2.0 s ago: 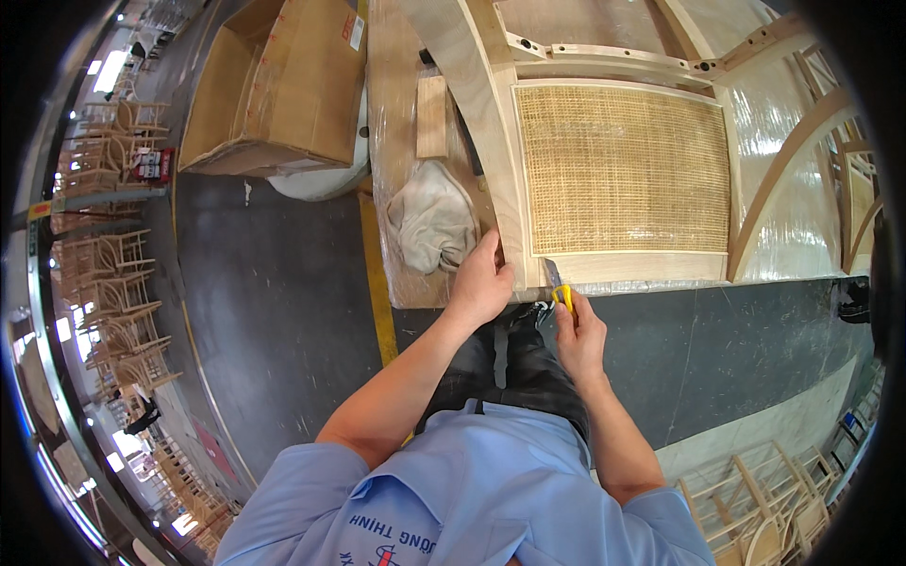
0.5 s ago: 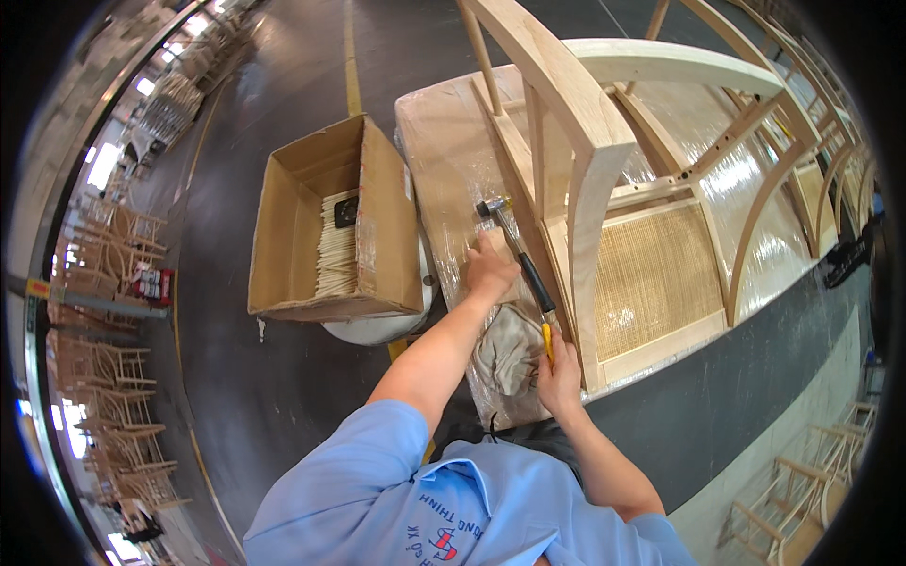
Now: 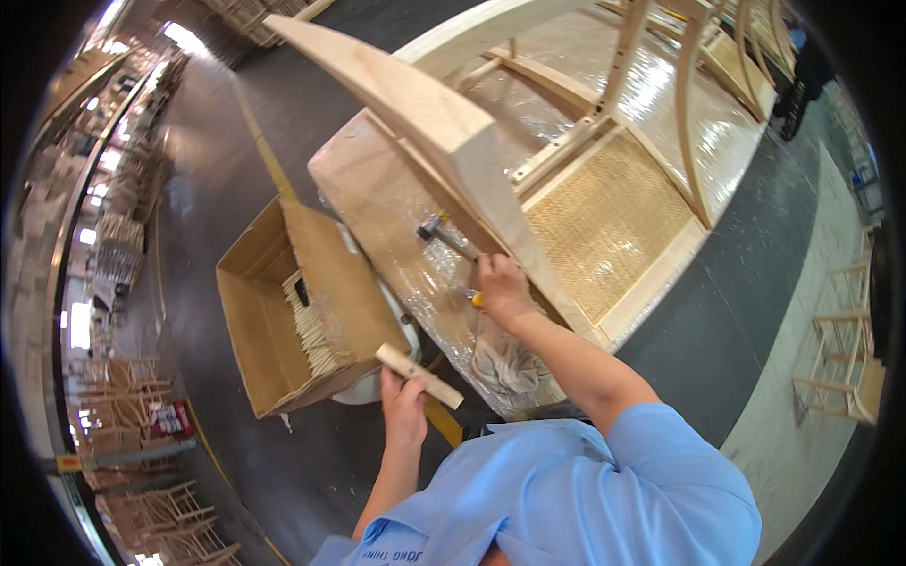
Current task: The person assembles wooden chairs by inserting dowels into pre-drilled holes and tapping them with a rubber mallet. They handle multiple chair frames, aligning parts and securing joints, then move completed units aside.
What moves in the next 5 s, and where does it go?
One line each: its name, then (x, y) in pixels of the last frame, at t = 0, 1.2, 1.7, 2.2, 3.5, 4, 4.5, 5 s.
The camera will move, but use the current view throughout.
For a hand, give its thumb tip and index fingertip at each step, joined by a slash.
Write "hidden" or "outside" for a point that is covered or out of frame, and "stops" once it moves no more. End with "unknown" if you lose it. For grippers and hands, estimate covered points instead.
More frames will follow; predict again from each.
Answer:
wooden block: (419, 376) (595, 329) (601, 321) (599, 322) (602, 309) (601, 316) (593, 321) (598, 300)
rubber mallet: (464, 253) (699, 290) (696, 339) (689, 353) (690, 307) (683, 316) (680, 319) (701, 296)
left hand: (421, 378)/(400, 352) (598, 332)/(578, 300) (593, 331)/(592, 295) (592, 330)/(597, 295) (594, 323)/(602, 284) (592, 328)/(602, 291) (588, 326)/(596, 294) (589, 316)/(596, 278)
right hand: (484, 284)/(480, 257) (713, 322)/(712, 313) (702, 377)/(701, 370) (693, 389)/(690, 383) (708, 349)/(697, 331) (704, 359)/(694, 338) (698, 365)/(691, 342) (716, 346)/(705, 323)

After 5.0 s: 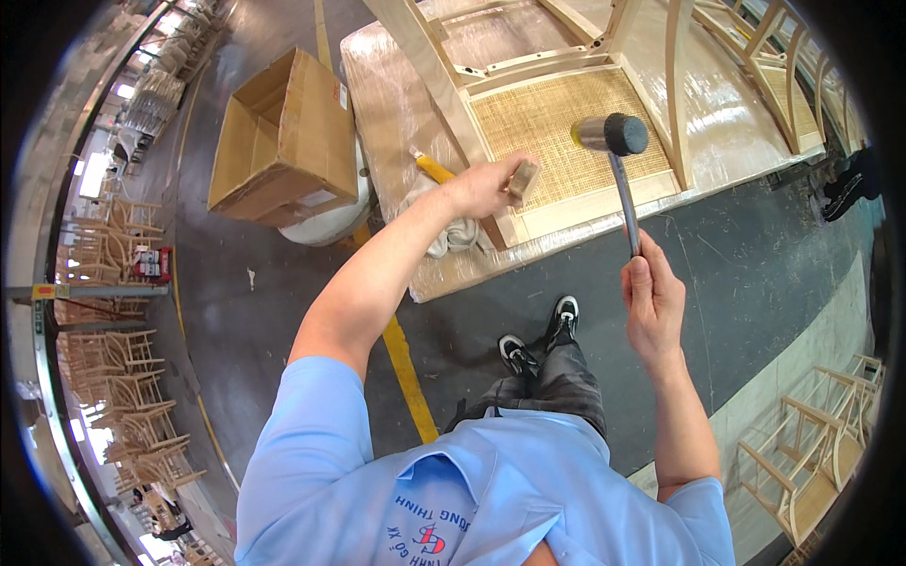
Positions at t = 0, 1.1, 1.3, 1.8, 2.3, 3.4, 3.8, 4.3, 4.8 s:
yellow utility knife: (433, 168) (433, 168) (433, 168) (433, 168) (433, 168) (433, 168) (433, 168) (434, 173) (534, 121)
wooden block: (520, 180) (575, 290) (547, 260) (544, 275) (403, 272) (394, 181) (392, 188) (388, 205) (418, 166)
rubber mallet: (624, 195) (659, 278) (668, 269) (651, 205) (542, 197) (548, 220) (436, 148) (431, 137) (431, 137)
left hand: (515, 204)/(531, 168) (567, 312)/(565, 267) (557, 278)/(529, 243) (549, 296)/(529, 268) (412, 263)/(398, 241) (397, 169)/(385, 161) (394, 178)/(379, 168) (393, 198)/(370, 186) (425, 168)/(401, 148)
right hand: (632, 257)/(627, 232) (657, 318)/(650, 301) (669, 306)/(660, 294) (665, 239)/(656, 226) (571, 227)/(560, 216) (554, 268)/(554, 257) (459, 187)/(462, 170) (446, 190)/(446, 172) (539, 139)/(539, 137)

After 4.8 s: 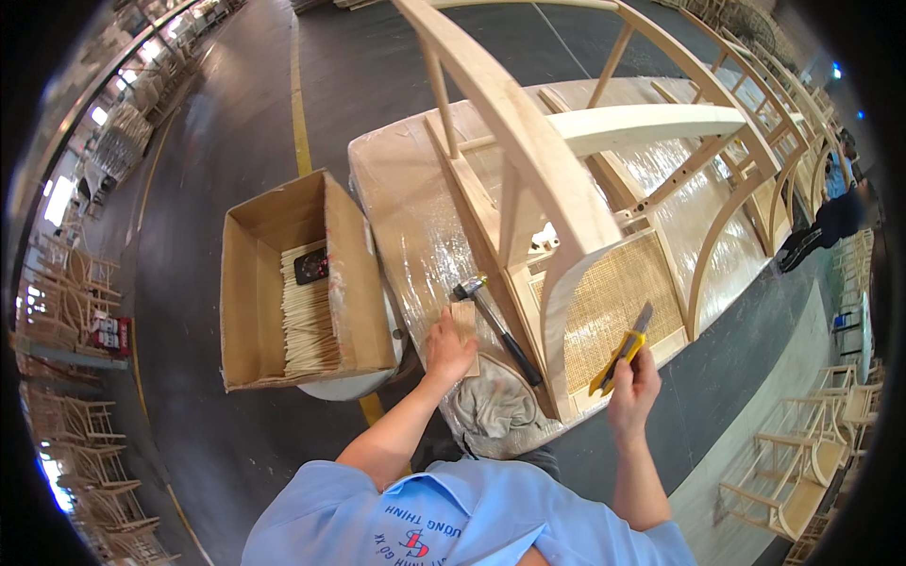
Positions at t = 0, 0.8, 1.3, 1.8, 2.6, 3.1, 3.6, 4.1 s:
yellow utility knife: (626, 352) (541, 317) (540, 315) (540, 314) (544, 312) (599, 377) (516, 421) (524, 421)
left hand: (473, 338)/(442, 308) (521, 332)/(524, 334) (522, 333)/(524, 332) (524, 333)/(526, 331) (520, 330)/(520, 331) (492, 309)/(480, 306) (484, 413)/(473, 408) (361, 352)/(366, 353)
right hand: (620, 359)/(617, 352) (533, 325)/(537, 327) (531, 326)/(536, 323) (531, 325)/(537, 326) (534, 325)/(540, 327) (583, 390)/(584, 384) (522, 435)/(522, 408) (522, 426)/(530, 404)

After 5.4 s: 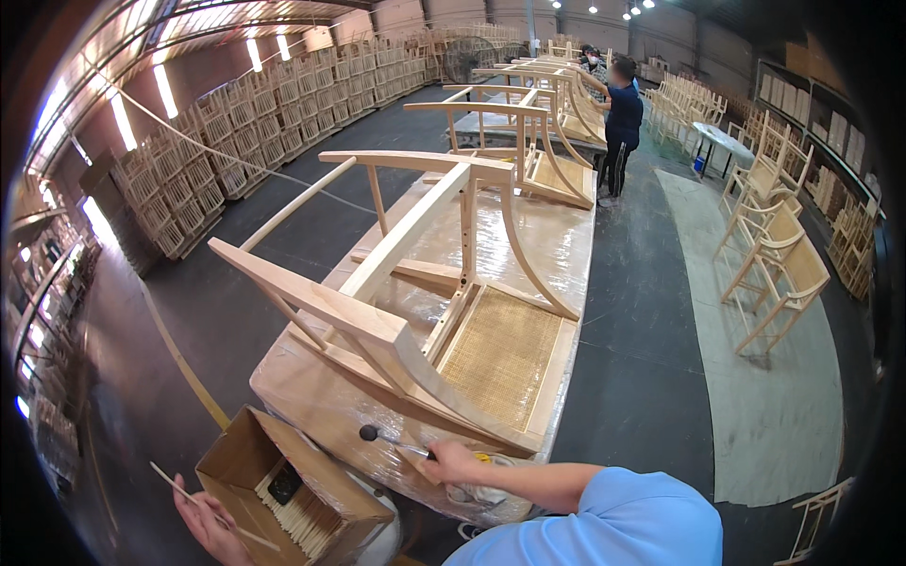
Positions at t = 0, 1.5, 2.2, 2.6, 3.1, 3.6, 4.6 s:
rubber mallet: (406, 446) (594, 309) (541, 298) stops
thin wooden stick: (215, 515) (533, 361) (521, 351) (508, 323) (525, 318) (524, 321) (516, 316)
left hand: (198, 498)/(188, 480) (538, 362)/(531, 349) (530, 353)/(534, 342) (514, 328)/(524, 324) (519, 318)/(531, 316) stops
right hand: (425, 461)/(434, 457) (603, 325)/(602, 322) (567, 306)/(565, 302) (595, 346)/(592, 344) (585, 354)/(582, 352) (581, 350)/(578, 348) (557, 340)/(573, 340)

